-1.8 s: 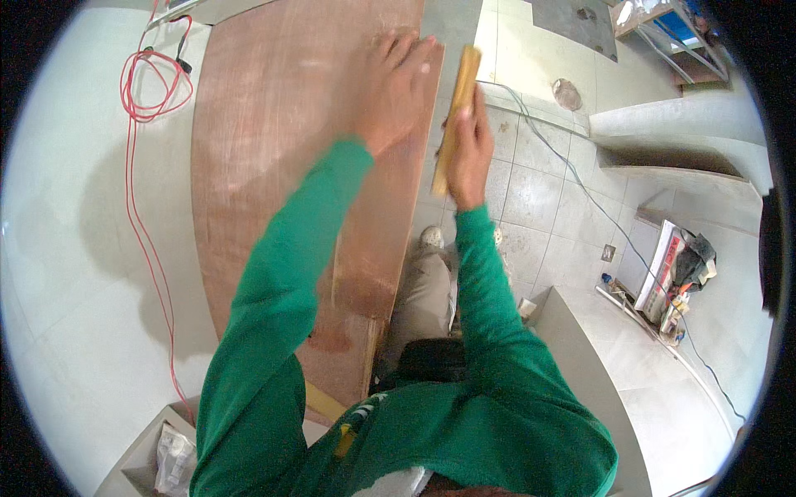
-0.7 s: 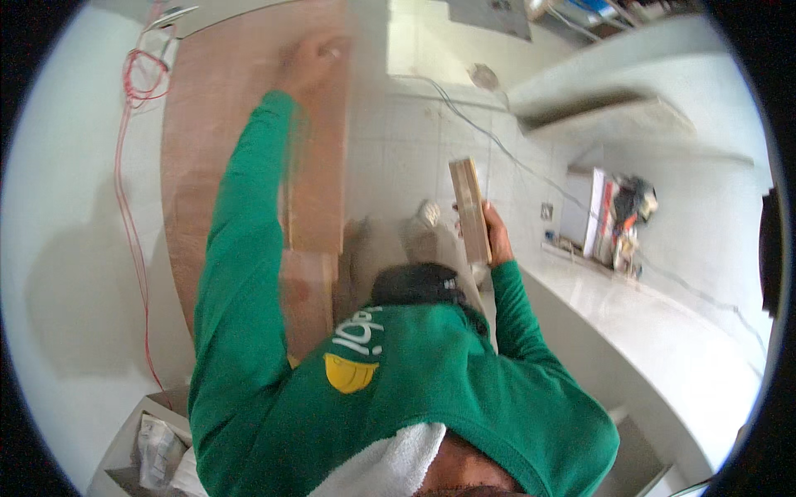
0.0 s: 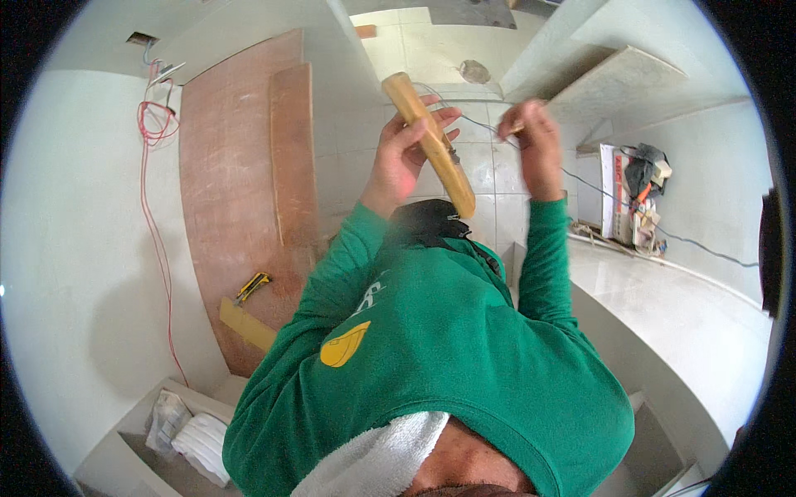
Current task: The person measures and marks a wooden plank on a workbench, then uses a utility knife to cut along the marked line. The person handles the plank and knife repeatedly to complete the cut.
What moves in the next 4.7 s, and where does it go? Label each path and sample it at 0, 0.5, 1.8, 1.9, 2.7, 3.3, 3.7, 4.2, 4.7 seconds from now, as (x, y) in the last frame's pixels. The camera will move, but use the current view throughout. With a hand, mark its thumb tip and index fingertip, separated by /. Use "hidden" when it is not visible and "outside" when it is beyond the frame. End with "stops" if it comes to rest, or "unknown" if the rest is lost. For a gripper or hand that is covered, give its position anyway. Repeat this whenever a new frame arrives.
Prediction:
wooden hand plane: (430, 144) (403, 134) (298, 115) (288, 113) (216, 196) (223, 180) stops
reddish-brown plywood plank: (294, 155) (294, 155) (294, 155) (294, 155) (294, 155) (302, 162) (309, 156) stops
light tan laminate strip: (249, 327) (249, 327) (249, 327) (249, 327) (249, 327) (278, 344) (277, 368) (296, 347) (346, 170)
left hand: (423, 119)/(436, 100) (393, 119)/(386, 99) (283, 117)/(278, 111) (274, 122)/(269, 114) (379, 382)/(382, 385) (351, 363)/(328, 371) (331, 407)/(328, 409) (381, 412)/(367, 401) (360, 307)/(357, 301)
right hand: (526, 106)/(512, 113) (530, 119)/(536, 102) (335, 127)/(340, 110) (326, 125)/(330, 108) (232, 189)/(210, 188) (292, 146)/(267, 161) (306, 170)/(279, 173) (273, 278)/(288, 303) (299, 42)/(302, 67)

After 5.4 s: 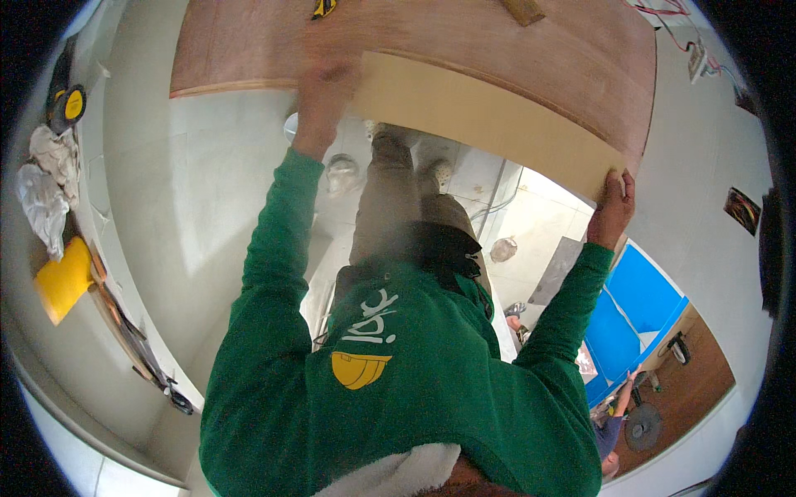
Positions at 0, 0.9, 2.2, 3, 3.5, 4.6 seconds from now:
left hand: (363, 74)/(360, 67) (370, 74)/(363, 70) (366, 79)/(359, 78) (370, 68)/(375, 62) (365, 71)/(368, 62) (360, 59)/(366, 40)
right hand: (614, 174)/(617, 166) (616, 176)/(615, 169) (613, 177)/(613, 171) (611, 169)/(608, 166) (607, 166)/(606, 167) (598, 137)/(613, 126)

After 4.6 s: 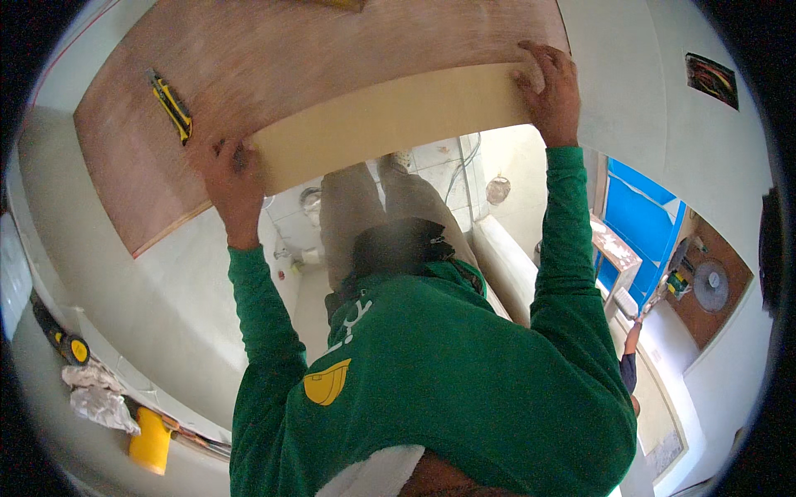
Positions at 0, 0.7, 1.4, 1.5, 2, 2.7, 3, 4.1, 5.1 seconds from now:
reddish-brown plywood plank: hidden hidden hidden hidden hidden (375, 122) (374, 119) (403, 84) hidden
light tan laminate strip: (392, 118) (391, 111) (375, 117) (377, 116) (378, 114) (360, 99) (359, 97) (392, 53) (391, 120)
left hand: (245, 147)/(238, 128) (327, 101)/(316, 94) (304, 139)/(281, 100) (315, 157)/(295, 106) (310, 167)/(298, 109) (309, 169)/(283, 101) (300, 165)/(278, 106) (279, 111)/(271, 83) (263, 158)/(252, 159)
right hand: (515, 69)/(525, 48) (458, 64)/(461, 50) (423, 66)/(426, 28) (420, 67)/(421, 28) (438, 125)/(423, 64) (436, 111)/(388, 48) (435, 99)/(392, 40) (433, 132)/(430, 119) (382, 127)/(381, 96)

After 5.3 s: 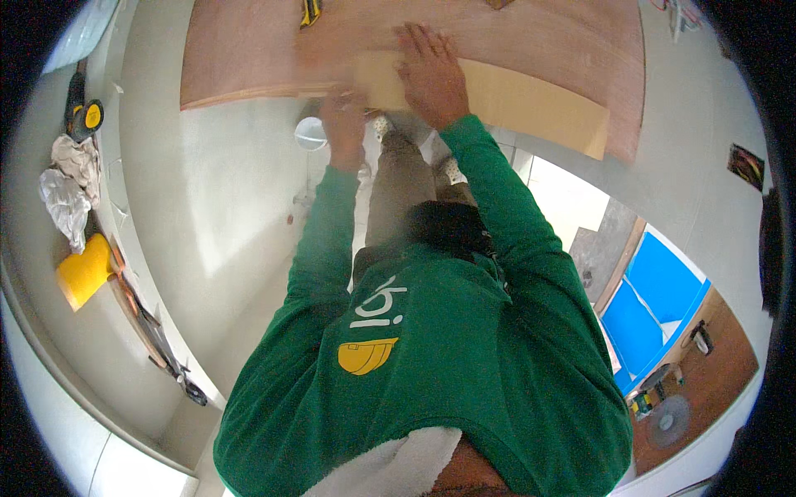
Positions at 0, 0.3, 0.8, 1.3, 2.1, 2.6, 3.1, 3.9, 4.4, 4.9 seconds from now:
light tan laminate strip: (485, 94) (487, 93) (483, 90) (478, 92) (484, 97) (490, 98) (492, 97) (497, 99) (497, 97) (533, 134)
left hand: (361, 87)/(357, 86) (370, 93)/(362, 92) (373, 98)/(383, 109) (389, 114)/(378, 55) (394, 112)/(393, 51) (392, 111)/(396, 53) (373, 109)/(390, 52) (373, 109)/(384, 50) (376, 111)/(378, 52) (401, 171)/(388, 114)
right hand: (402, 63)/(406, 34) (405, 78)/(403, 49) (396, 106)/(395, 49) (410, 117)/(410, 46) (411, 117)/(412, 65) (408, 118)/(409, 62) (474, 70)/(481, 36) (464, 78)/(465, 54) (549, 147)/(549, 143) (546, 147)/(543, 126)

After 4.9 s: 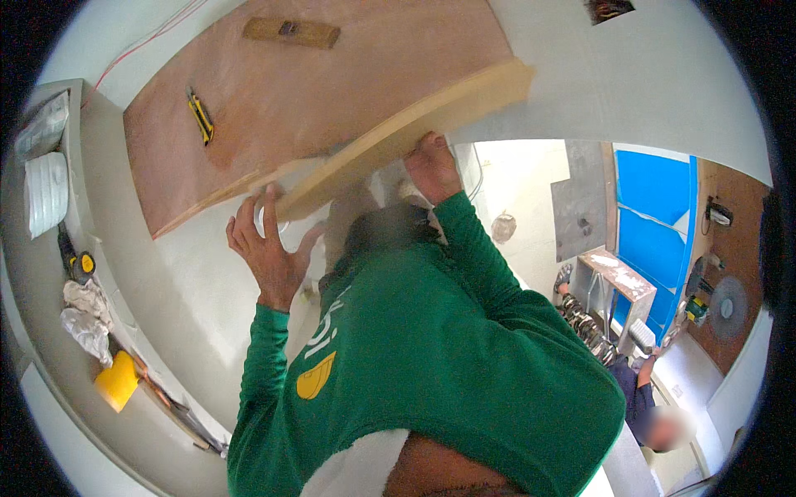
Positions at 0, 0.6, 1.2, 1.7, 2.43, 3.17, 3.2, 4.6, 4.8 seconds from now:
reddish-brown plywood plank: (396, 129) (480, 71) (491, 68) (366, 156) (357, 192) hidden hidden hidden hidden
light tan laminate strip: (404, 134) (501, 80) (510, 89) (358, 132) (360, 157) (348, 98) (348, 96) (314, 100) (316, 100)
white rag: (86, 334) (86, 334) (86, 334) (86, 334) (86, 334) (86, 334) (86, 334) (336, 110) (338, 108)
left hand: (311, 223)/(271, 189) (511, 104)/(486, 64) (435, 143)/(413, 114) (317, 187)/(304, 164) (335, 210)/(323, 180) (194, 269)/(197, 267) (172, 282)/(175, 283) (495, 130)/(502, 113) (489, 104)/(486, 83)
right hand: (430, 136)/(422, 119) (414, 140)/(411, 112) (522, 107)/(491, 75) (437, 167)/(452, 129) (404, 185)/(398, 155) (374, 69)/(385, 67) (369, 65)/(381, 63) (389, 117)/(380, 106) (381, 118)/(370, 111)

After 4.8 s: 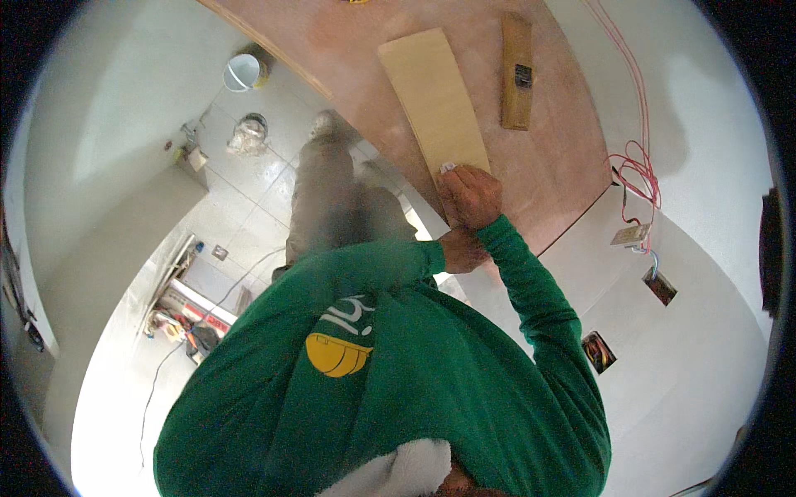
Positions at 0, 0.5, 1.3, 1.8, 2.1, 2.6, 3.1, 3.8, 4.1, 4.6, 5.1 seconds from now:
light tan laminate strip: (440, 122) (449, 145) stops
white rag: (448, 169) (431, 92) (407, 13) (394, 27) (451, 41) (426, 17) (442, 171) (466, 137) (445, 67) (446, 175) (394, 0)
left hand: (482, 259)/(497, 247) (494, 252)/(511, 243) (497, 248)/(509, 239) (498, 253)/(509, 240) (494, 253)/(508, 241) (495, 250)/(507, 240) (496, 251)/(504, 238) (493, 248)/(505, 237) (492, 253)/(508, 241) (493, 253)/(506, 240) (494, 247)/(504, 240)
right hand: (439, 191)/(443, 179) (411, 7)/outside (383, 26)/(388, 17) (376, 37)/(389, 29) (435, 39)/(440, 32) (422, 16)/(430, 18) (439, 171)/(442, 163) (466, 125)/(475, 127) (440, 66)/(445, 64) (440, 168)/(446, 163) outside

